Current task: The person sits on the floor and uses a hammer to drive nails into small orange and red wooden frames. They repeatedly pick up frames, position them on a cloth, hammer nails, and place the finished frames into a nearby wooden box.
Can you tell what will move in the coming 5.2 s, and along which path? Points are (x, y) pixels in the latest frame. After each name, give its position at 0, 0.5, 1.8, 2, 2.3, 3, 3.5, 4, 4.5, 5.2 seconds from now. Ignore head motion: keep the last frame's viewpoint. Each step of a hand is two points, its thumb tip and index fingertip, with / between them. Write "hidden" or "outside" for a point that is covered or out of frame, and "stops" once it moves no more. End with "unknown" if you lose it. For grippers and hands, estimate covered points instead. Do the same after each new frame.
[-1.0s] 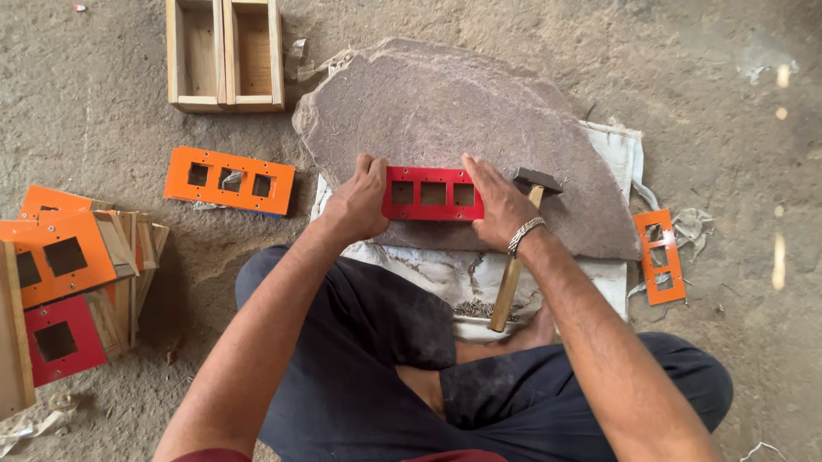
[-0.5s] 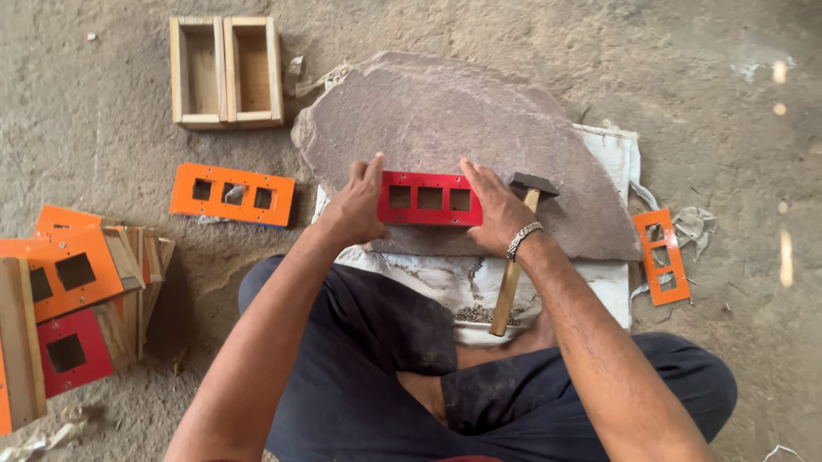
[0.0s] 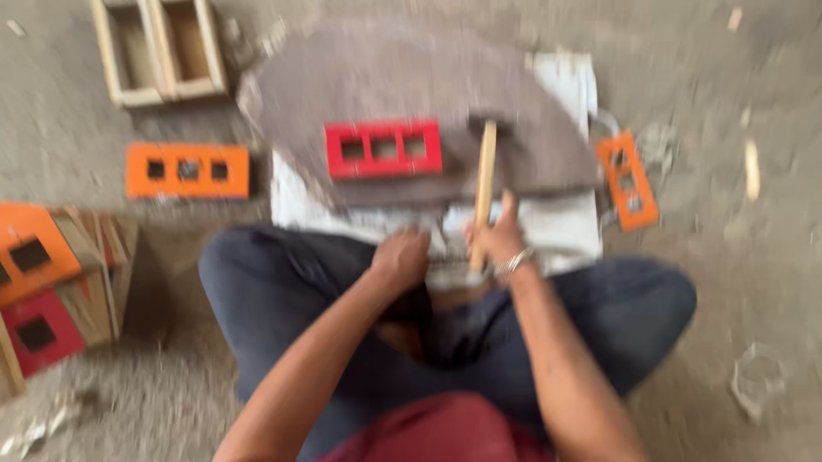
wooden-handled hammer: (484, 190) (503, 181) (494, 181) (492, 179) (493, 180) (455, 170) (462, 176) (532, 161) (465, 159) (515, 189)
left hand: (422, 255)/(425, 245) (449, 262)/(449, 261) (405, 127)/(406, 123) (406, 132)/(409, 126) (410, 133)/(412, 127) (409, 130)/(402, 93) (404, 130)/(393, 90) (390, 122)/(387, 93) (392, 120)/(386, 98) (342, 181)/(346, 108)
right hand: (462, 221)/(507, 183) (502, 215)/(516, 192) (483, 215)/(494, 192) (490, 205)/(489, 186) (484, 205)/(497, 176) (461, 220)/(471, 175) (465, 223)/(475, 180) (488, 208)/(488, 187) (469, 214)/(484, 174) (501, 209)/(524, 180)

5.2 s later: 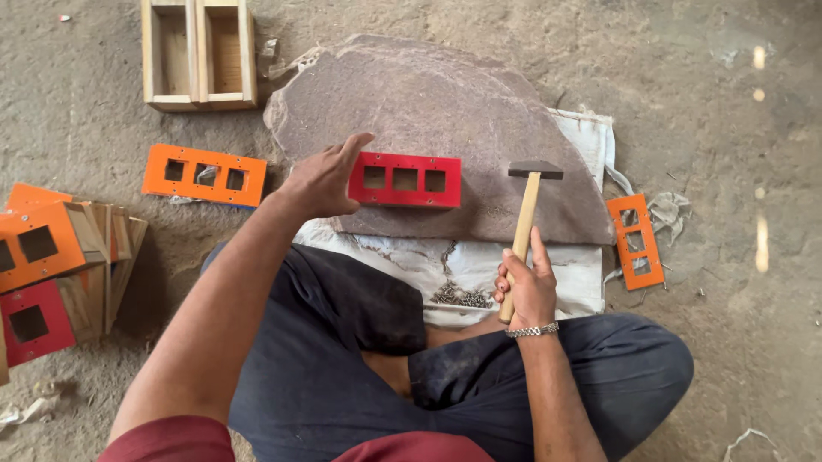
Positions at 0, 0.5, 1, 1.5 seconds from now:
red three-hole wooden frame: (405, 180) (429, 180) stops
left hand: (353, 207)/(368, 136) (417, 231)/(413, 198) (456, 309)/(457, 302) (457, 286)/(458, 281)

